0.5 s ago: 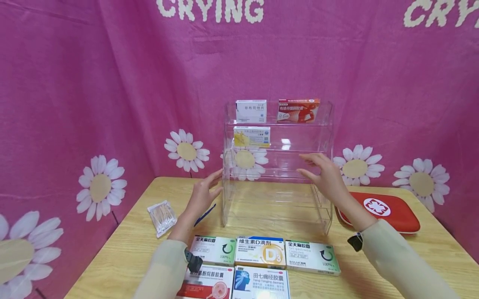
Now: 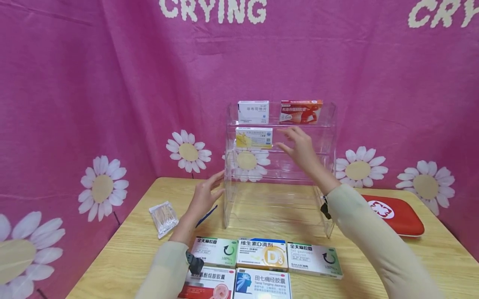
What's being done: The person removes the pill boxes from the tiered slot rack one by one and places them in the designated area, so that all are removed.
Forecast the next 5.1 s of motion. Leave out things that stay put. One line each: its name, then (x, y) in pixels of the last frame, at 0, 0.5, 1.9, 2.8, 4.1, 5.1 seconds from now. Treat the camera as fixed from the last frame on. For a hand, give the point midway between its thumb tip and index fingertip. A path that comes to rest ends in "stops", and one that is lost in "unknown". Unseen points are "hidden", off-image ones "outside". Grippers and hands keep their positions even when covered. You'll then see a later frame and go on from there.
yellow and white pill box: (254, 138) (254, 138) (279, 126) (315, 154) (362, 230) (368, 257)
right hand: (279, 138) (268, 134) (296, 129) (335, 158) (380, 230) (381, 246)

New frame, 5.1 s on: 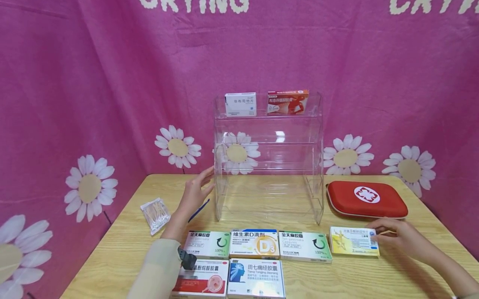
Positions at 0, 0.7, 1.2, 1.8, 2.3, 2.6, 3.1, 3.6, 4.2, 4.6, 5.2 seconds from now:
red and orange pill box: (287, 102) (287, 102) (287, 102) (287, 102) (287, 102) (287, 102) (287, 103) (285, 102) (290, 86) (302, 93) (311, 143)
right hand: (367, 230) (363, 236) (361, 225) (339, 172) (324, 124) (313, 105) (302, 99) (300, 97) (307, 87) (322, 94) (334, 141)

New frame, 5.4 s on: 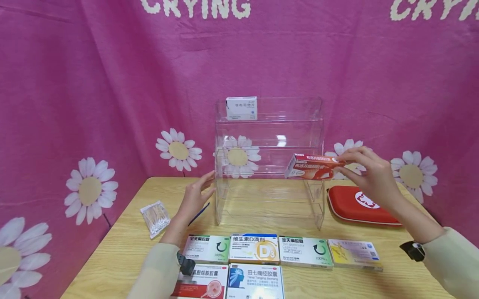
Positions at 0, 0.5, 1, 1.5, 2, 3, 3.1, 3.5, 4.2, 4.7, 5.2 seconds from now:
red and orange pill box: (314, 167) (315, 219) (315, 260) (314, 277) (313, 283) (309, 282) stops
right hand: (334, 164) (334, 215) (333, 249) (329, 260) (323, 266) (321, 248) (317, 237) (300, 186) (267, 115) (254, 106) (256, 106)

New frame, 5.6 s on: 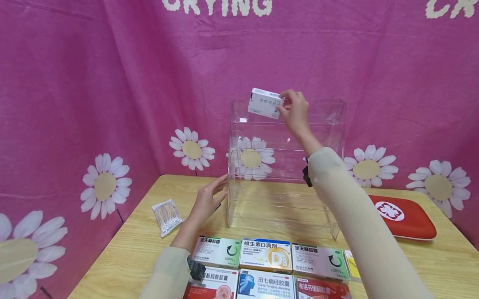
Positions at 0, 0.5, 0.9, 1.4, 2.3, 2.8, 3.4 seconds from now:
small white pill box: (266, 103) (283, 94) (301, 105) (326, 133) (366, 208) (381, 250) (391, 293)
right hand: (280, 104) (299, 99) (317, 110) (344, 137) (386, 208) (399, 244) (406, 278)

